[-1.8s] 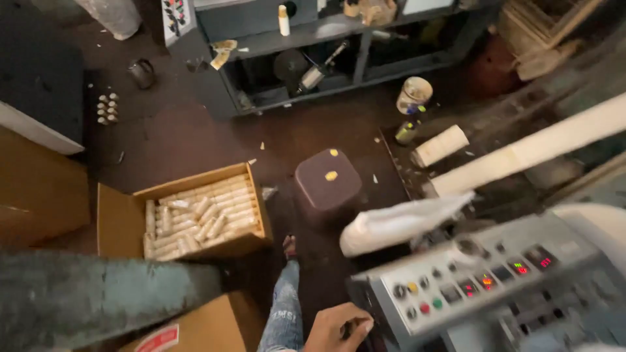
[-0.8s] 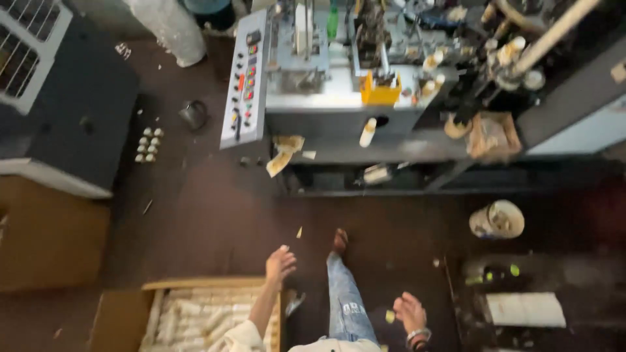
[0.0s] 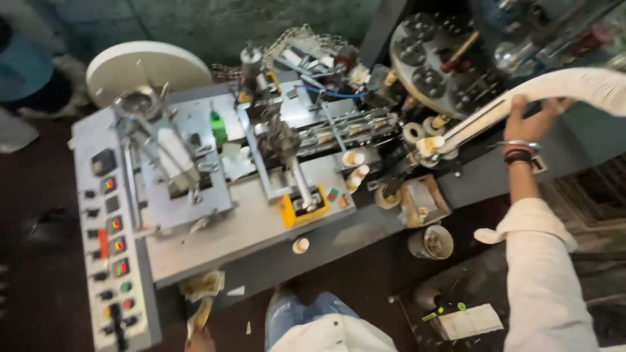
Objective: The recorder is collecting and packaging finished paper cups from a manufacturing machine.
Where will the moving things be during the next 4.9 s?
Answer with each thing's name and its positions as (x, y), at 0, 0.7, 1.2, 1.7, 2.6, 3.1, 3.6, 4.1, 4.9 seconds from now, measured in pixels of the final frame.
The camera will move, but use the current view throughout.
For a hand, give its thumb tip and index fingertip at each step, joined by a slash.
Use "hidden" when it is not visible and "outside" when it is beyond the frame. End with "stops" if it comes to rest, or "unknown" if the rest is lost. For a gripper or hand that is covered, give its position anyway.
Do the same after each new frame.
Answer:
short stack of paper cups: (301, 245) (301, 245) (301, 245) (306, 265) (184, 249) (177, 249) stops
stack of nested paper cups: (543, 88) (513, 129) (490, 162) (468, 224) (353, 282) (200, 334) (274, 288) (222, 317) outside
left hand: (208, 296)/(212, 301) (211, 290)/(194, 300) (314, 257)/(289, 241) (308, 270)/(297, 258) (200, 258)/(170, 252) (181, 311)/(190, 268) outside/(239, 333) (224, 339)/(198, 305) (180, 348)/(158, 321)

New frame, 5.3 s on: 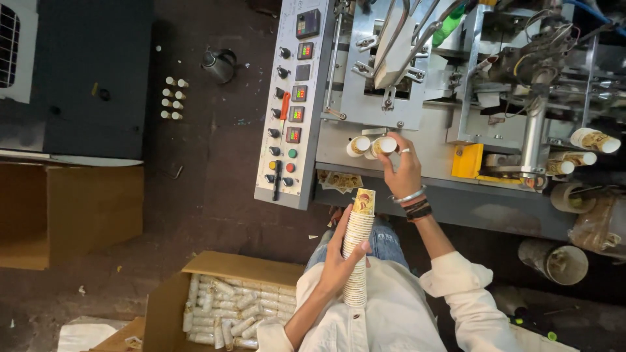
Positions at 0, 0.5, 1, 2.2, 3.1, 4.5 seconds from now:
stack of nested paper cups: (357, 246) (371, 248) (381, 246) (376, 246) (397, 236) (366, 206)
left hand: (369, 244)/(351, 206) (384, 248)/(373, 205) (395, 251)/(389, 206) (390, 245)/(374, 205) (388, 274)/(384, 231) (373, 214)/(370, 193)
right hand: (380, 155)/(391, 134) (404, 187)/(406, 160) (413, 180)/(410, 153) (396, 161)/(416, 139) (417, 219)/(411, 201) (413, 168)/(429, 148)

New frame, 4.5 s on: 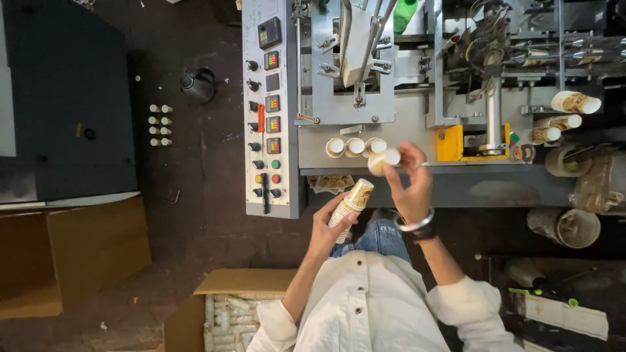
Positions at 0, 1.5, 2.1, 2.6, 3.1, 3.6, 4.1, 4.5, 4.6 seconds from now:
stack of nested paper cups: (349, 208) (393, 148) stops
stack of nested paper cups: hidden hidden outside outside outside (572, 246) (524, 267) (531, 254) (529, 259)
left hand: (355, 216)/(351, 194) (328, 210)/(337, 204) (365, 208)/(371, 205) (415, 222)/(415, 216) (507, 217)/(494, 191) (445, 237)/(432, 210) (499, 271)/(484, 216) (493, 264)/(479, 218) (497, 264)/(482, 217)
right hand: (387, 164)/(401, 142) (384, 156)/(401, 141) outside outside outside (561, 239)/(586, 195) (509, 226)/(499, 186) (532, 204)/(531, 168) (564, 187)/(572, 156)

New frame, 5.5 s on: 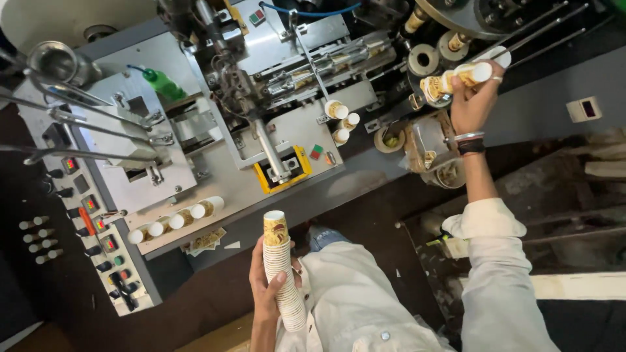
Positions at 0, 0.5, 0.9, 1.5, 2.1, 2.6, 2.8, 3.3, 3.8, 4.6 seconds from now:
stack of nested paper cups: (282, 269) (314, 260) (333, 258) (349, 256) (320, 262) (324, 256) (335, 251) (339, 256) (327, 266) (321, 249)
single printed paper cup: hidden hidden hidden hidden hidden (439, 170) (444, 176) (456, 156) (458, 82) (451, 83)
left hand: (285, 273)/(270, 234) (307, 264)/(290, 228) (323, 262)/(307, 224) (341, 268)/(323, 223) (310, 270)/(288, 230) (314, 262)/(290, 224) (323, 259)/(299, 220) (328, 262)/(304, 224) (318, 267)/(291, 229) (316, 256)/(292, 222)
right hand: (454, 78)/(483, 62) (457, 77)/(476, 61) (394, 150)/(386, 136) (346, 217)/(332, 193) (411, 164)/(429, 151) (443, 171)/(448, 162) (449, 181)/(451, 167) (468, 159)/(473, 144) (453, 78)/(472, 63) (438, 74)/(456, 68)

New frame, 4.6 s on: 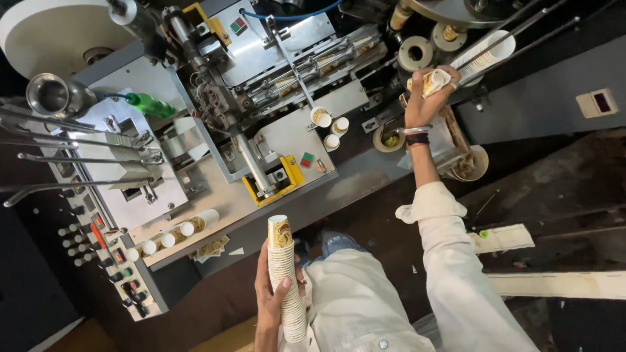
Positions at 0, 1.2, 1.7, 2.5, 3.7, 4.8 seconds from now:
stack of nested paper cups: (285, 277) (236, 326) outside outside outside (176, 317)
left hand: (291, 277)/(271, 240) (250, 322)/(240, 276) (220, 351)/(210, 304) outside/(164, 326) outside/(174, 333) (180, 310)/(188, 301)
right hand: (417, 73)/(438, 65) (357, 162)/(384, 148) (203, 301)/(205, 272) (184, 259)/(192, 223) (175, 289)/(187, 252) (197, 236)/(200, 217)

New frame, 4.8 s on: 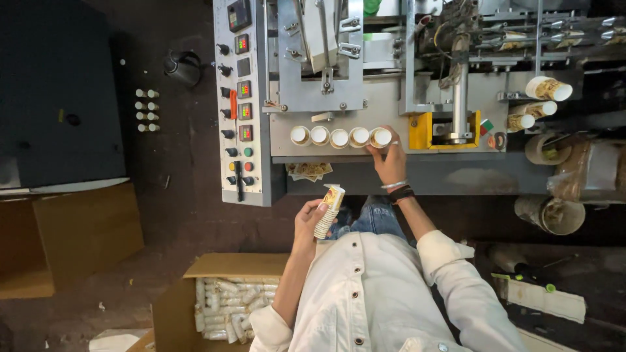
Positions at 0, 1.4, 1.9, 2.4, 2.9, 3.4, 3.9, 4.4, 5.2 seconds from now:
stack of nested paper cups: (329, 211) (509, 191) (499, 149) stops
clear plastic sleeve: hidden hidden hidden hidden (558, 183) (535, 197) (502, 216) (454, 216) (384, 213)
left hand: (324, 207)/(326, 204) (416, 184)/(425, 180) (414, 202)/(415, 196) (461, 201)/(461, 197) (504, 201)/(495, 192) (533, 202)/(521, 208) (500, 195)/(509, 198) (441, 205)/(436, 212) (385, 197)/(380, 205)
right hand: (368, 146)/(383, 128) (465, 191)/(480, 176) (487, 157)/(502, 148) (583, 176)/(594, 172) (580, 179)/(567, 183) (565, 186)/(553, 181) (521, 189)/(505, 184) (471, 187)/(469, 203) (404, 196)/(398, 197)

